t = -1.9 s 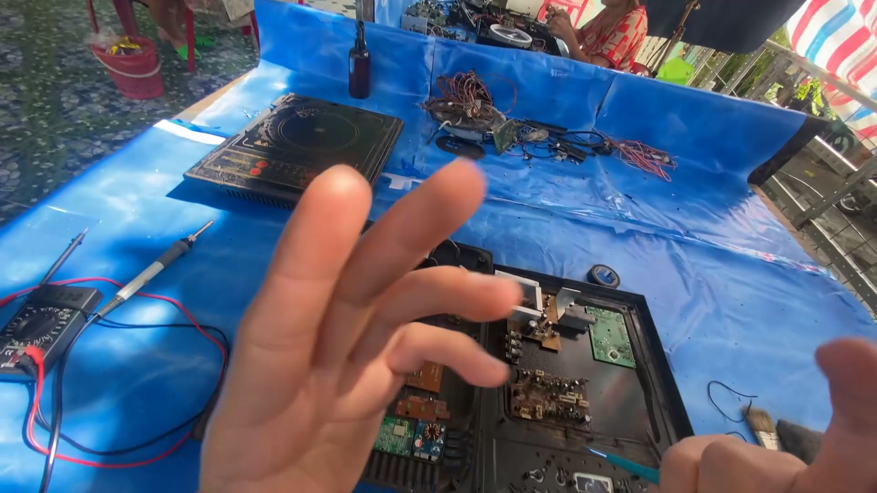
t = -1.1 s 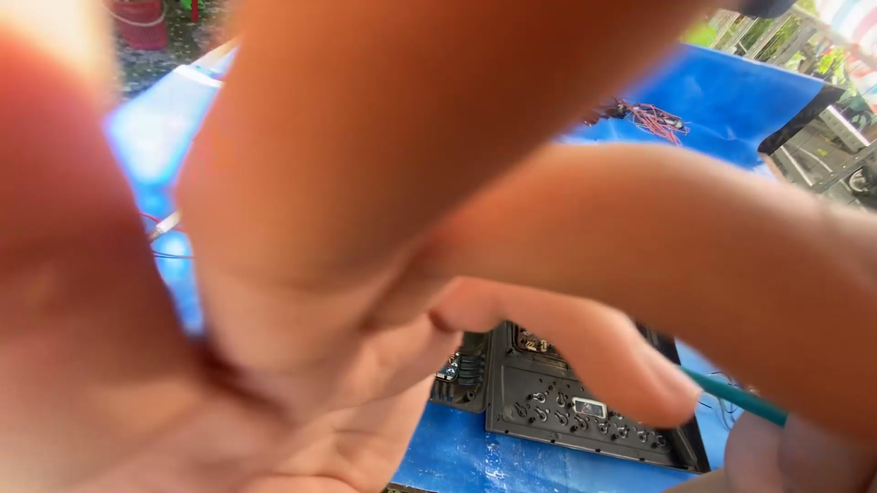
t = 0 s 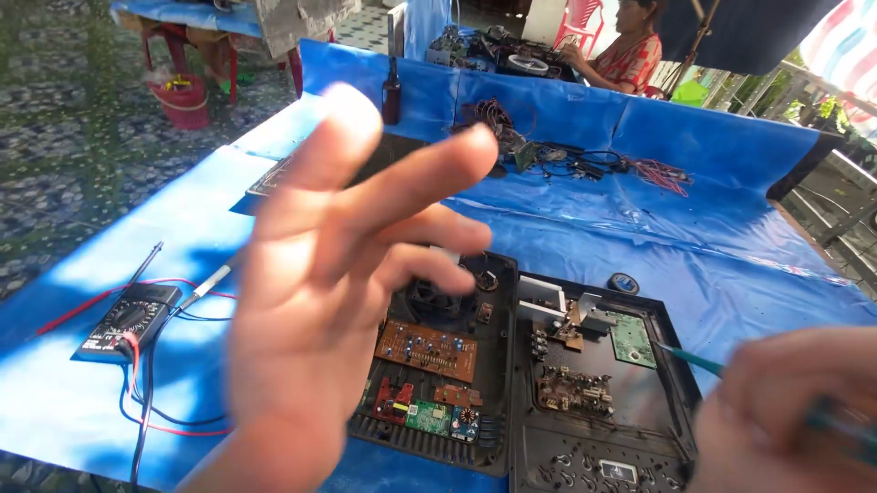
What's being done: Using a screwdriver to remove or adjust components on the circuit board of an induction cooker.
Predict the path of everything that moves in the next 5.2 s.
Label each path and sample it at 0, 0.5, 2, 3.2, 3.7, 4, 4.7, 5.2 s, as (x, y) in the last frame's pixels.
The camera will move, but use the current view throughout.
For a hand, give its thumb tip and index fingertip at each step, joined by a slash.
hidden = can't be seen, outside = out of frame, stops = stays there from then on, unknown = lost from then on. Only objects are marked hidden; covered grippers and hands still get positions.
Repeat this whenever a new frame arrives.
teal-handled screwdriver: (733, 374) (546, 336) (491, 351) (479, 347) stops
left hand: (327, 303)/(335, 108) (460, 326)/(459, 301) (409, 358)/(434, 348) (416, 364)/(433, 357) stops
right hand: (819, 413)/(796, 422) (551, 320)/(539, 316) (487, 357)/(499, 340) (490, 356)/(495, 323) (488, 357)/(481, 329) (484, 359)/(480, 334) stops

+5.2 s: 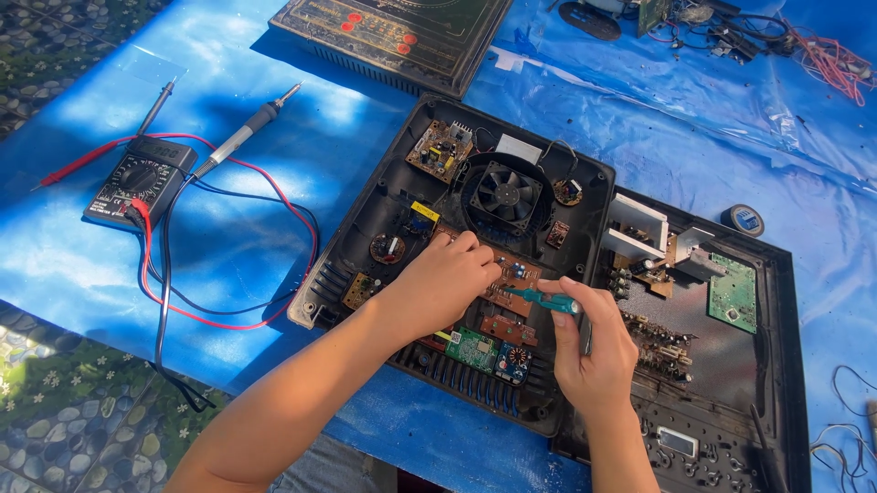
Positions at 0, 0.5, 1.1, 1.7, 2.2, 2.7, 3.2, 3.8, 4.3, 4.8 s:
left hand: (463, 282)/(482, 280) (461, 281)/(482, 280) (460, 280)/(485, 278) (463, 282)/(483, 280) (466, 282)/(483, 280) (461, 279)/(483, 280) (461, 280)/(483, 280) (457, 286)/(503, 292) (470, 298)/(495, 292) (473, 298)/(495, 290)
right hand: (562, 313)/(563, 286) (562, 314)/(564, 287) (561, 313)/(563, 288) (563, 315)/(570, 290) (560, 314)/(571, 291) (564, 315)/(577, 292) (561, 314)/(573, 295) (562, 310)/(577, 295) (564, 303)/(584, 287) (561, 304)/(580, 286)

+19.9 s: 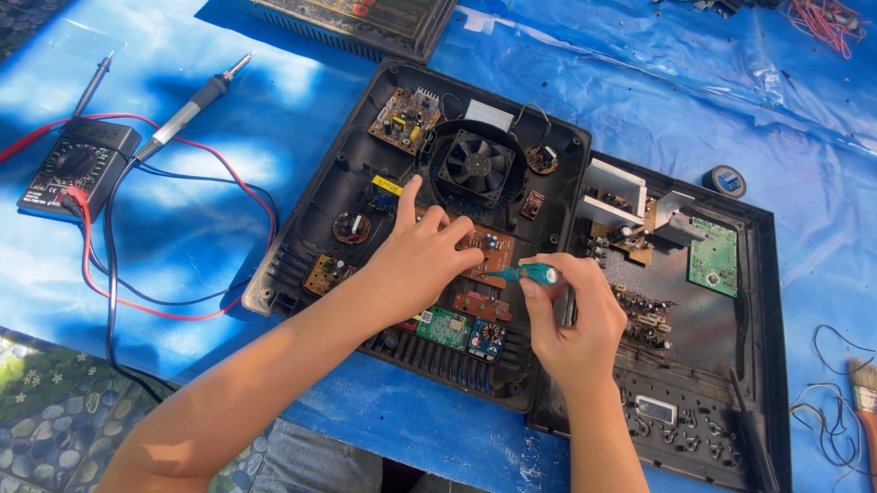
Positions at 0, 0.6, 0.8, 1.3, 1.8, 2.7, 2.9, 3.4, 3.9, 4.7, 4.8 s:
teal-handled screwdriver: (525, 274) (526, 276) (524, 276) (523, 277) (520, 277) (518, 279) (518, 279) (519, 278) (520, 278) (507, 280) (507, 279)
left hand: (457, 263)/(466, 261) (442, 267)/(468, 265) (441, 268)/(467, 266) (445, 268)/(465, 264) (451, 265)/(458, 261) (462, 270)/(462, 272) (466, 268)/(465, 271) (435, 259)/(472, 253) (425, 240)/(467, 203) (417, 246)/(465, 211) (417, 245)/(463, 214)
right hand: (524, 276)/(538, 255) (527, 278)/(541, 258) (525, 278)/(539, 257) (523, 279)/(537, 259) (520, 280)/(534, 260) (518, 281)/(531, 259) (517, 281)/(531, 259) (519, 280)/(533, 259) (522, 282)/(534, 262) (509, 282)/(516, 263) (511, 281)/(517, 261)

